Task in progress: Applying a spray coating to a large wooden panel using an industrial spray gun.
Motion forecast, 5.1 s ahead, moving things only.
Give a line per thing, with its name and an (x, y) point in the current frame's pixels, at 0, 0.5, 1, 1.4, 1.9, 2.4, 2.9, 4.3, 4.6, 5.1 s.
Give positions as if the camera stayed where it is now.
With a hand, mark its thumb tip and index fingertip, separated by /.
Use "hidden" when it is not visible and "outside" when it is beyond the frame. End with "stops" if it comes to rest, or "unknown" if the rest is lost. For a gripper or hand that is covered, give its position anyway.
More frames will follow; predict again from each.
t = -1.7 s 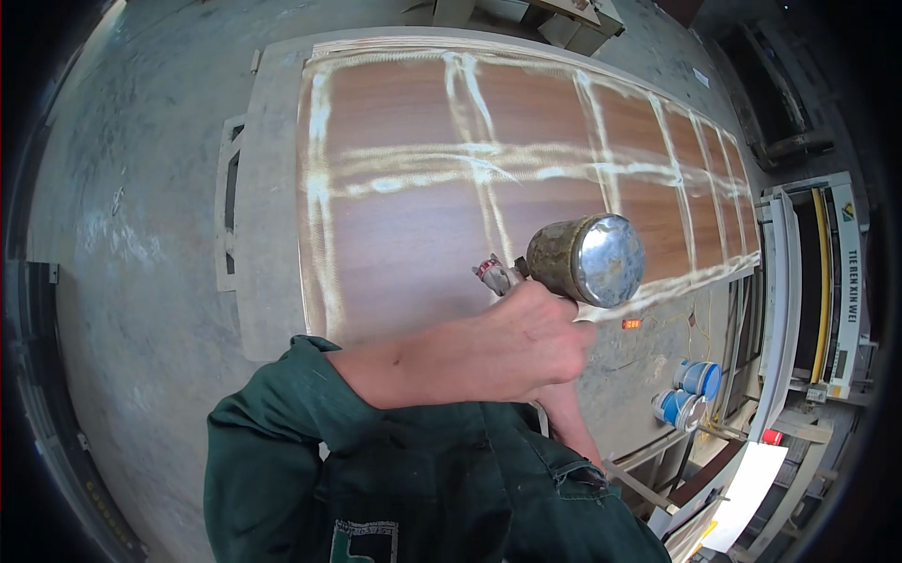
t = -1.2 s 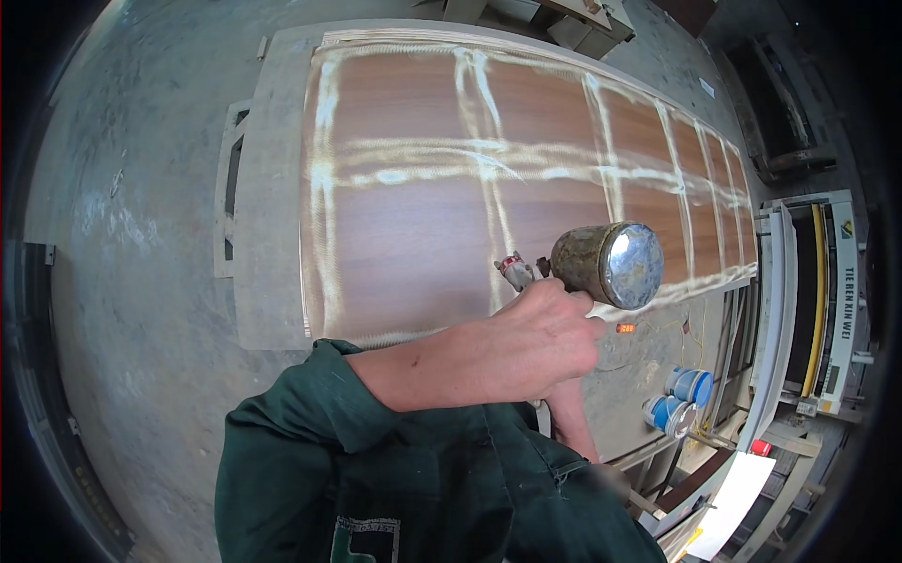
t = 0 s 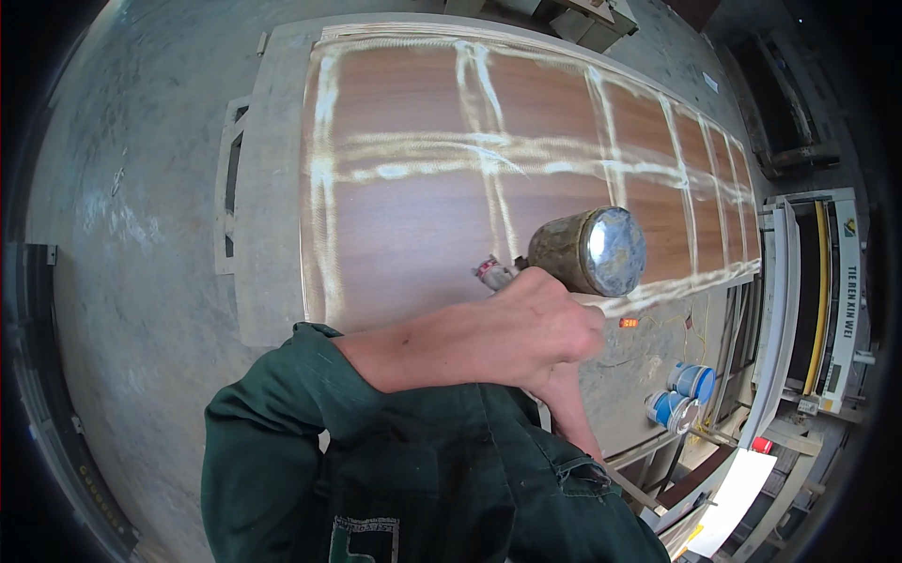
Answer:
spray gun with metal cup: (550, 259) (551, 254) (572, 254) (582, 267) (608, 292) (635, 297) (664, 367) (611, 483) (616, 481) (612, 468)
left hand: (548, 363)/(557, 350) (549, 355)/(564, 337) (567, 365)/(575, 350) (507, 368)/(524, 367) (585, 359)/(572, 363) (613, 362)/(613, 361) (630, 401)/(631, 395) (590, 502)/(578, 495) (597, 495)/(587, 493) (594, 481)/(585, 482)
right hand: (501, 352)/(525, 304) (509, 346)/(527, 309) (519, 326)/(531, 289) (522, 303)/(542, 272) (557, 331)/(578, 288) (591, 327)/(616, 288) (630, 366)/(654, 350) (594, 471)/(610, 471) (597, 473)/(601, 470) (588, 460)/(613, 455)

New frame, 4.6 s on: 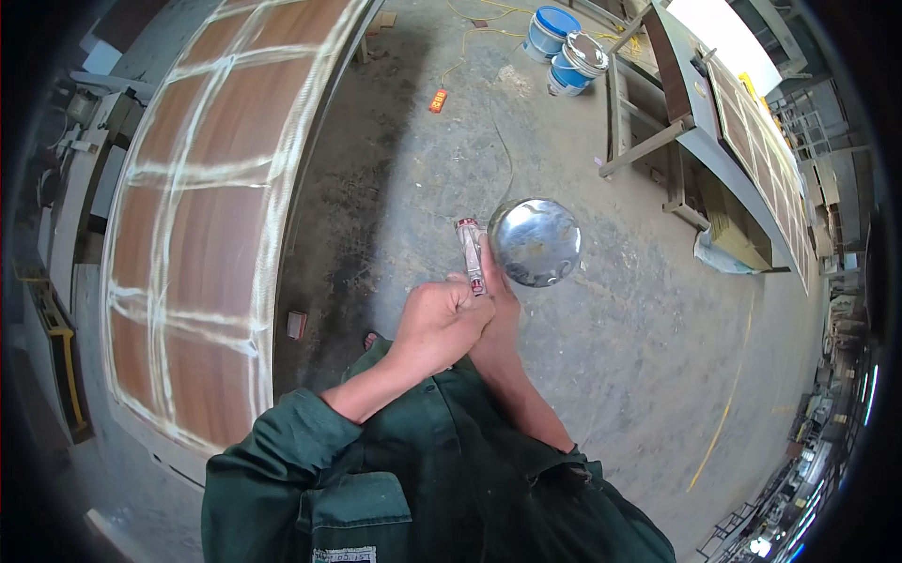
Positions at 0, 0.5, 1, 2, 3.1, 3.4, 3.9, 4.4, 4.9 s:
spray gun with metal cup: (505, 246) (479, 246) (478, 243) (466, 243) (494, 251) (490, 250) (527, 269) (558, 315) (542, 320)
left hand: (488, 306)/(470, 325) (462, 301)/(450, 321) (460, 299)/(440, 323) (455, 298)/(439, 321) (479, 302)/(463, 324) (478, 301)/(466, 322) (518, 348)/(501, 351) (526, 376)/(496, 365) (518, 372)/(488, 368)
right hand: (455, 289)/(462, 273) (434, 291)/(451, 241) (433, 282)/(448, 234) (428, 286)/(442, 237) (454, 293)/(466, 253) (456, 288)/(459, 267) (475, 301)/(494, 257) (497, 358)/(519, 304) (494, 357)/(509, 313)

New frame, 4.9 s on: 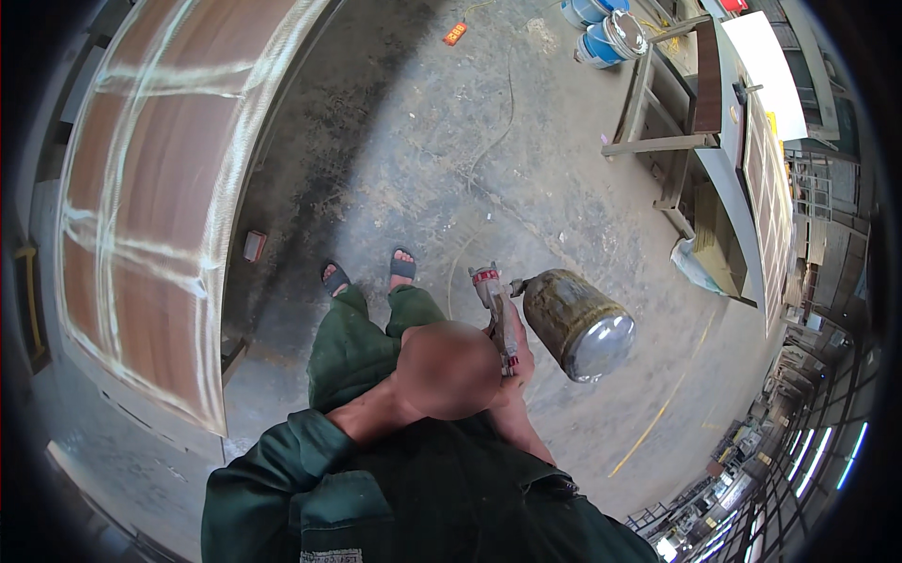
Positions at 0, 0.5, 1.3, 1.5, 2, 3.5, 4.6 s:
spray gun with metal cup: (537, 317) (519, 294) (532, 282) (534, 277) (533, 266) (535, 252) (537, 244)
left hand: (505, 379)/(473, 370) (502, 356)/(473, 355) (518, 347)/(493, 343) (521, 342)/(495, 337) (522, 333)/(495, 333) (525, 321)/(501, 320) (530, 312)/(499, 309)
right hand: (476, 347)/(501, 299) (478, 326)/(490, 287) (490, 317)/(506, 276) (493, 312)/(512, 271) (495, 304)/(509, 264) (497, 293)/(514, 252) (500, 284)/(518, 242)

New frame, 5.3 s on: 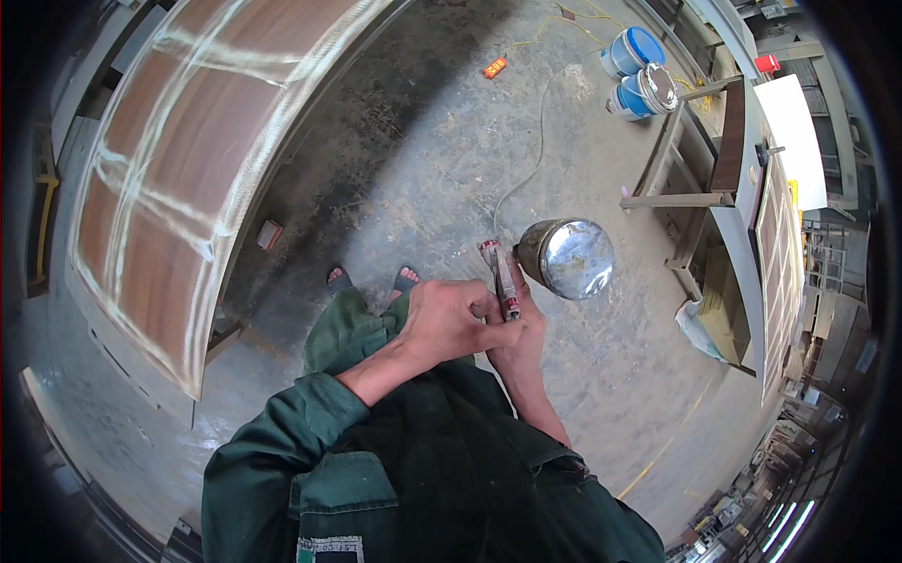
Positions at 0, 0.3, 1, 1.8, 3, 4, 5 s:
spray gun with metal cup: (528, 265) (528, 264) (526, 264) (531, 268) (522, 263) (513, 254) (521, 265)
left hand: (507, 326)/(485, 318) (506, 326)/(485, 319) (506, 326)/(482, 319) (509, 328)/(485, 322) (504, 320)/(479, 317) (497, 314)/(472, 309) (450, 277)/(441, 296)

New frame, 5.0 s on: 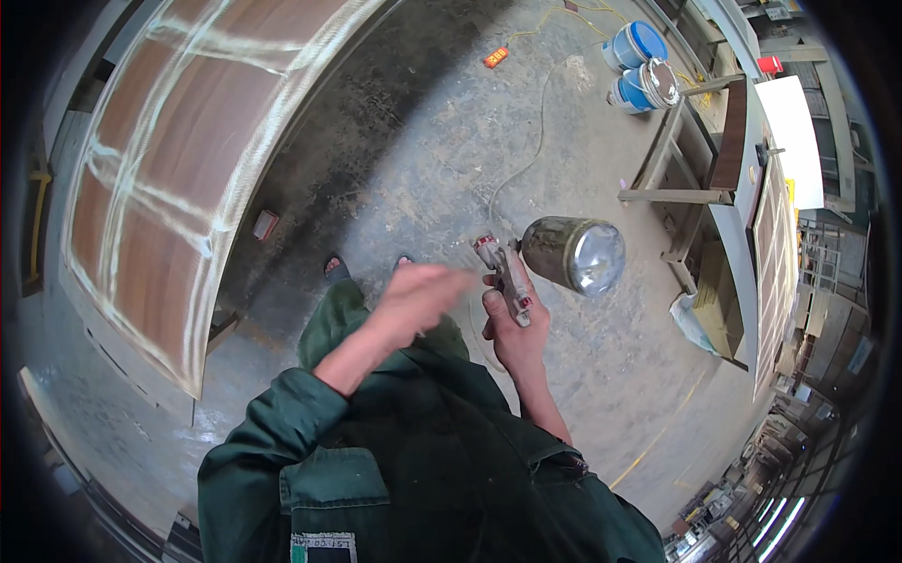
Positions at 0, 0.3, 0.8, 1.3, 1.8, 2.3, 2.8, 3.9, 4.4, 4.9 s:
spray gun with metal cup: (534, 265) (569, 293) (604, 331) (583, 325) (583, 288) (572, 298) (523, 220) (367, 221) (367, 221) (377, 214)
left hand: (466, 278)/(455, 296) (387, 256)/(387, 277) (429, 296)/(443, 286) (458, 316)/(497, 285) (376, 238)/(406, 220) (261, 276)/(250, 261) (245, 343)/(227, 335) (169, 461)/(141, 447) (216, 466)/(216, 468) (335, 324)/(317, 324)
right hand: (489, 301)/(508, 259) (525, 330)/(539, 283) (565, 374)/(572, 326) (536, 372)/(553, 317) (543, 334)/(536, 303) (536, 336)/(556, 293) (501, 247)/(506, 221) (378, 254)/(388, 232) (377, 253)/(381, 234) (381, 250)/(370, 228)

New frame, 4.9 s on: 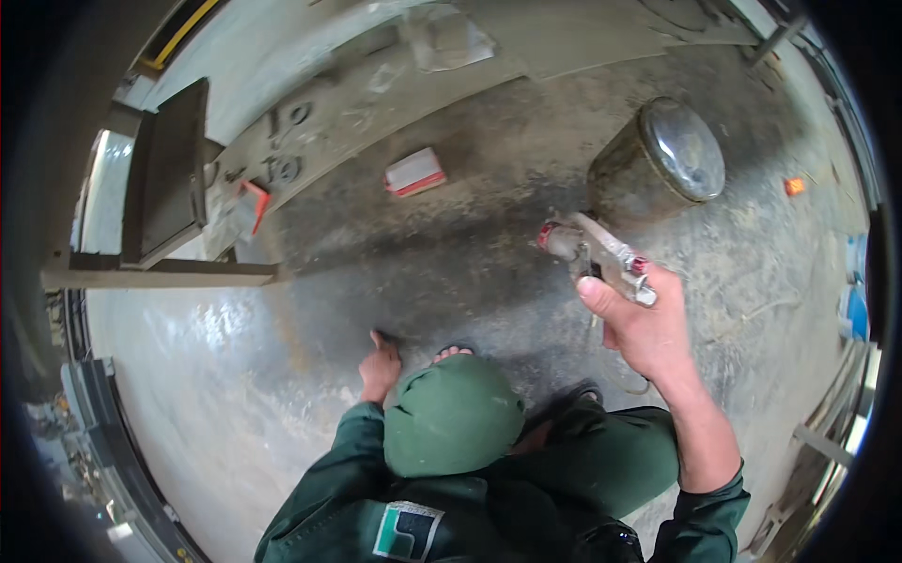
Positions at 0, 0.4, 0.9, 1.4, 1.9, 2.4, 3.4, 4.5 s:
spray gun with metal cup: (620, 218) (611, 216) (604, 207) (572, 212) (561, 225) (552, 224) (545, 175) (599, 176)
small red adjustment knob: hidden hidden (428, 243) (432, 232) (428, 227) (430, 222) (600, 268) hidden
left hand: (400, 346)/(379, 330) (374, 312)/(381, 324) (413, 226)/(439, 213) (410, 231)/(433, 218) (403, 232)/(426, 208) (416, 245)/(434, 206) (626, 294)/(599, 267) (514, 245)/(501, 215)
right hand: (586, 290)/(587, 238) (571, 281)/(572, 229) (570, 276)/(571, 230) (549, 285)/(544, 237) (540, 290)/(534, 244) (535, 291)/(528, 248) (527, 298)/(531, 297) (546, 253)/(557, 189)

